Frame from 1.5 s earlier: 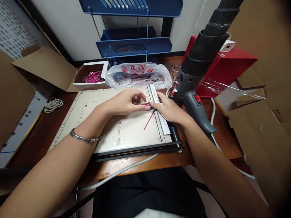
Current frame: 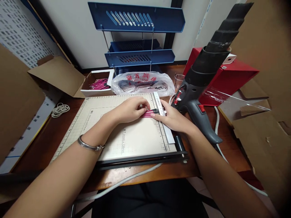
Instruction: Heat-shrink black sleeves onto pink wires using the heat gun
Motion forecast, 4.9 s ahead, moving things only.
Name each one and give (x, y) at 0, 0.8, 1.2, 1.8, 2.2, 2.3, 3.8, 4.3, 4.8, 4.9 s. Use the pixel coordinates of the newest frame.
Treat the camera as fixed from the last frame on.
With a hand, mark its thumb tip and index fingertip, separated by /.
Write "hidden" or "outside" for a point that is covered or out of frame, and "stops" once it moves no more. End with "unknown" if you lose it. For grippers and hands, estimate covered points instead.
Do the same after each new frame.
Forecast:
left hand: (146, 110)/(148, 111) (153, 115)/(151, 113) (153, 114)/(150, 113) (151, 113)/(150, 112) (151, 113)/(150, 112) (151, 113)/(150, 112) (151, 112)/(149, 112) (150, 113)/(148, 113) (153, 115)/(149, 114) (153, 115)/(148, 113)

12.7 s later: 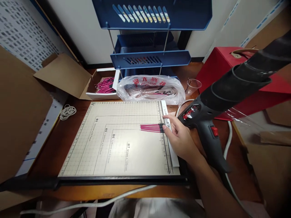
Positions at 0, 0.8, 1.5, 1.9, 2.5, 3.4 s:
right hand: (164, 126)/(162, 119) (195, 148)/(201, 91) unknown

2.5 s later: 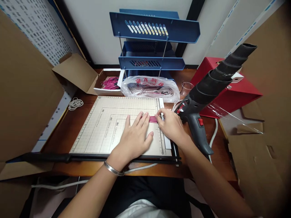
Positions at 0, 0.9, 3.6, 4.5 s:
dark gray heat gun: (200, 99) (200, 99) hidden (245, 85)
left hand: (151, 132)/(149, 116) (152, 132)/(150, 116) (144, 135)/(137, 120) (131, 129)/(129, 140)

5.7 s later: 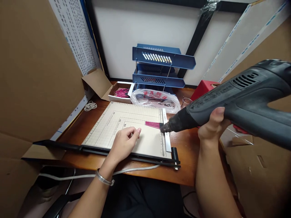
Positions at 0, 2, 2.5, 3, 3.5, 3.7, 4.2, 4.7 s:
bunch of pink wires with black sleeves: (154, 125) (154, 125) (154, 125) (154, 125) (154, 125) (154, 125) (149, 123) (148, 123)
dark gray heat gun: (230, 102) hidden (232, 103) (226, 102) (232, 100) (228, 98) (234, 102) (220, 102)
left hand: (141, 130)/(137, 141) (134, 127)/(123, 140) (135, 128)/(124, 140) (139, 129)/(131, 142) (145, 133)/(141, 140) (148, 132)/(145, 131) (151, 132)/(149, 122) (129, 131)/(117, 143)

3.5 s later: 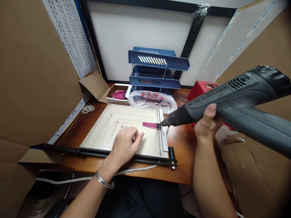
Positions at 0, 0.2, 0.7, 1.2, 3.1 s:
bunch of pink wires with black sleeves: (151, 125) (151, 125) (146, 124) (145, 124) (144, 126)
dark gray heat gun: (223, 100) (219, 98) (225, 101) (212, 101) (210, 100)
left hand: (142, 134)/(138, 141) (145, 133)/(143, 132) (148, 133)/(147, 123) (127, 132)/(114, 144) (141, 133)/(140, 123)
right hand: (212, 103)/(218, 93) (211, 102)/(212, 95) (210, 104)/(219, 94) (197, 108)/(201, 97) (199, 101)/(195, 96)

